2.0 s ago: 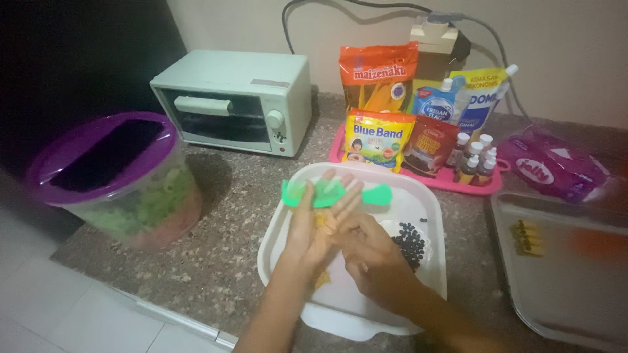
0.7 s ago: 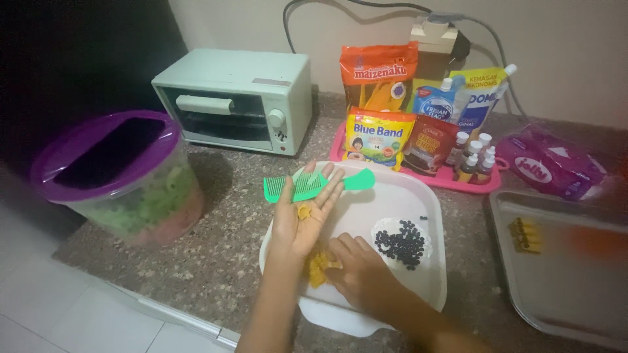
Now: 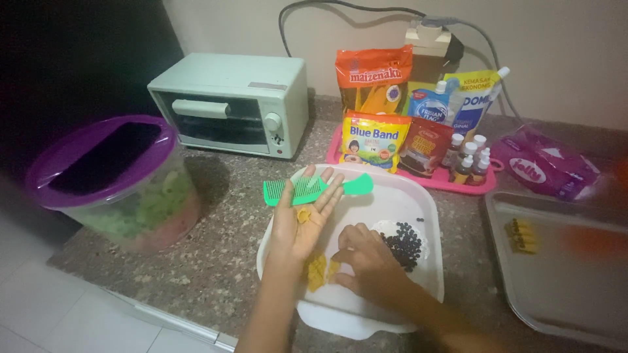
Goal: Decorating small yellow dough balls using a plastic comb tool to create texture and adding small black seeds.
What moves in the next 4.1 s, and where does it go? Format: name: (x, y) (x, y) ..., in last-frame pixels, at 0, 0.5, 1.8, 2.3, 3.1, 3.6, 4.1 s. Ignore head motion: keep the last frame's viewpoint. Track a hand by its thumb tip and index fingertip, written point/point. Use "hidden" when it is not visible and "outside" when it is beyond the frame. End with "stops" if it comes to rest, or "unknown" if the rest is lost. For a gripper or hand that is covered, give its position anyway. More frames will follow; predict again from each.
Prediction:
green plastic comb: (318, 189) (322, 190) (406, 227) (469, 239) (424, 230) (401, 220) (394, 217)
small yellow dough piece: (303, 216) (308, 217) (383, 256) (394, 257) (408, 260) (388, 254) (380, 253)
left hand: (290, 179)/(312, 168) (296, 180)/(318, 168) (382, 204)/(395, 195) (410, 232)/(413, 182) (387, 210)/(437, 213) (367, 206)/(401, 191) (361, 205)/(392, 190)
right hand: (331, 281)/(335, 265) (334, 272)/(337, 274) (396, 215)/(392, 174) (407, 205)/(444, 174) (427, 200)/(406, 170) (393, 261)/(379, 257) (386, 252)/(379, 253)

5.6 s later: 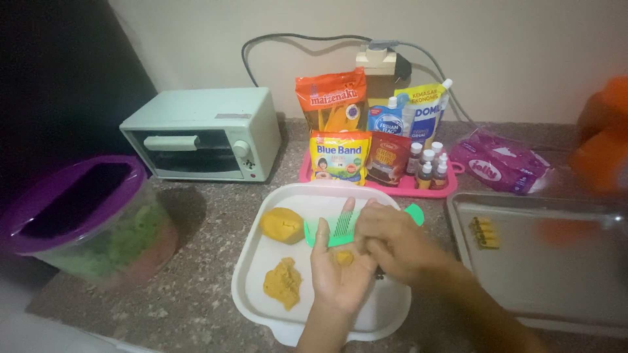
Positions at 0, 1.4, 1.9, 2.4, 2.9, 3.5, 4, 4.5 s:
green plastic comb: (355, 226) (394, 240) (363, 237) (376, 239) (390, 247) stops
small yellow dough piece: (344, 258) hidden hidden hidden hidden (371, 290) (370, 287) hidden
left hand: (324, 217)/(351, 200) (331, 260)/(379, 212) (317, 230)/(327, 198) (331, 249)/(334, 217) (342, 238)/(334, 203) (337, 233)/(388, 205) (337, 232)/(375, 206) (340, 239)/(340, 196)
right hand: (373, 245)/(363, 253) (330, 284)/(304, 221) (333, 257)/(330, 193) (324, 290)/(299, 223) (323, 257)/(320, 209) (361, 255)/(353, 184) (355, 231)/(343, 183) (348, 233)/(338, 187)

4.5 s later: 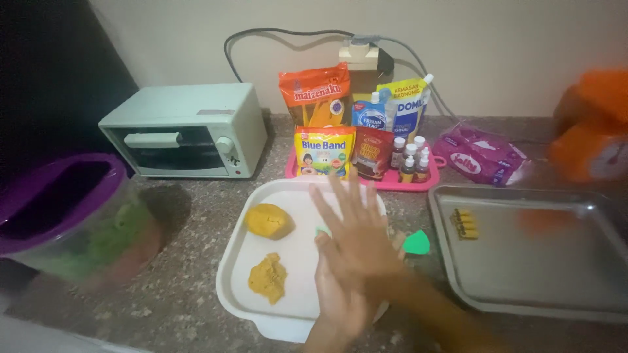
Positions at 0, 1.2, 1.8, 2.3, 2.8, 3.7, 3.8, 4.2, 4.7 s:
green plastic comb: (373, 242) (397, 264) (346, 234) (343, 234) (385, 254) (338, 234) (339, 233) stops
left hand: (321, 232)/(321, 190) (359, 238)/(412, 229) (306, 224)/(338, 210) (299, 224)/(330, 211) (344, 236)/(413, 243) (298, 222)/(331, 208) (300, 223)/(330, 210) (303, 224)/(332, 206) (301, 222)/(331, 223)
right hand: (331, 226)/(320, 180) (357, 191)/(348, 161) (325, 235)/(317, 203) (320, 234)/(315, 230) (345, 200)/(337, 197) (328, 235)/(323, 221) (325, 234)/(324, 226) (323, 235)/(322, 228) (322, 238)/(318, 225)

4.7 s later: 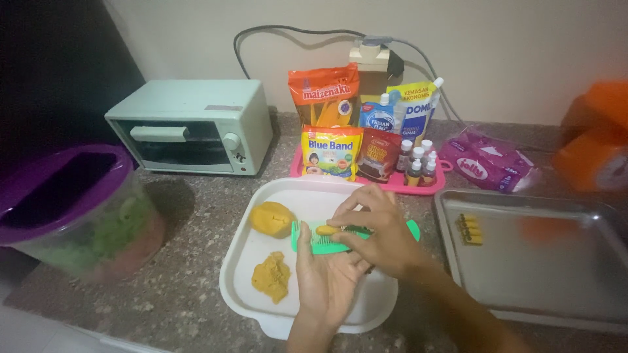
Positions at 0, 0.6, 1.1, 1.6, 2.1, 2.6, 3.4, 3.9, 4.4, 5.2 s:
green plastic comb: (351, 235) (352, 235) (332, 230) (331, 229) (330, 231) (295, 224) (296, 226) (296, 227) (312, 231) (344, 243)
small yellow dough piece: (327, 230) (327, 230) (313, 226) (309, 227) (311, 227) (279, 224) (280, 227) (280, 227) (298, 228) (335, 235)
left hand: (308, 223)/(339, 224) (312, 221)/(340, 219) (298, 223)/(323, 202) (294, 222)/(321, 200) (294, 223)/(321, 200) (261, 225)/(283, 202) (261, 225)/(284, 203) (262, 227)/(285, 204) (283, 225)/(306, 205) (321, 228)/(356, 227)
right hand: (330, 239)/(327, 227) (333, 238)/(331, 226) (337, 231)/(324, 226) (344, 234)/(317, 229) (345, 229)/(322, 229) (362, 239)/(362, 249) (360, 245)/(351, 245) (365, 244)/(359, 250) (353, 233)/(348, 230) (334, 232)/(330, 232)

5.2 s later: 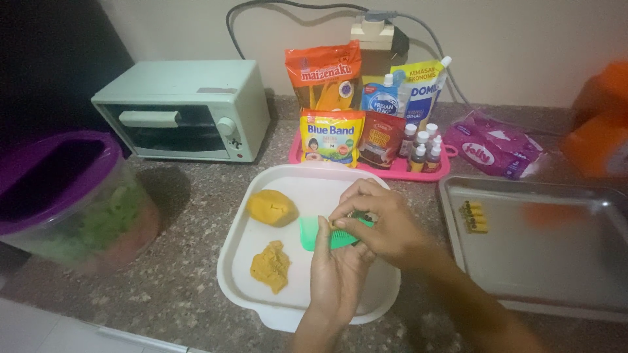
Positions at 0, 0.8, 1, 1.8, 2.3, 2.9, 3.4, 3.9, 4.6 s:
green plastic comb: (345, 232) (344, 233) (343, 232) (350, 233) (351, 233) (349, 232) (345, 232) (308, 216) (299, 216)
small yellow dough piece: (337, 225) (337, 225) hidden hidden hidden hidden hidden (288, 214) (282, 215)
small black seed: (333, 224) hidden hidden hidden hidden hidden hidden (281, 213) (273, 215)
left hand: (322, 217)/(358, 216) (321, 217)/(359, 203) (319, 217)/(349, 201) (328, 218)/(370, 210) (333, 217)/(364, 212) (331, 216)/(368, 217) (326, 217)/(363, 208) (274, 212)/(301, 190) (263, 214)/(289, 191)
right hand: (335, 222)/(331, 222) (348, 225)/(326, 221) (347, 224)/(327, 224) (339, 222)/(335, 224) (342, 222)/(341, 224) (340, 223)/(343, 226) (354, 222)/(334, 225) (366, 223)/(361, 229) (351, 223)/(356, 233)

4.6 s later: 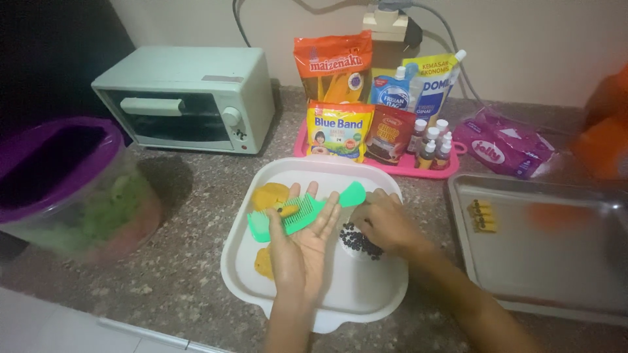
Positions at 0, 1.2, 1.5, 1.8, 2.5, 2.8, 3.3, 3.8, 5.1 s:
green plastic comb: (306, 212) (350, 224) (352, 224) (348, 224) (355, 230) stops
small yellow dough piece: (289, 210) (327, 219) (326, 219) (324, 218) (350, 222) (352, 224) stops
small black seed: (280, 210) hidden hidden hidden (344, 226) (346, 228) stops
small black seed: hidden (320, 218) (320, 218) (318, 216) (343, 218) hidden hidden hidden hidden
left hand: (269, 209)/(296, 186) (311, 217)/(345, 196) (315, 218)/(344, 196) (309, 217)/(341, 196) (335, 213)/(382, 206) (341, 213)/(380, 206) stops
right hand: (357, 220)/(362, 229) (333, 217)/(331, 227) (335, 215)/(332, 228) (330, 224)/(326, 231) (350, 220)/(343, 219) (350, 222)/(348, 223) (355, 218)/(356, 220) (352, 220)/(348, 225) (355, 222)/(349, 226)

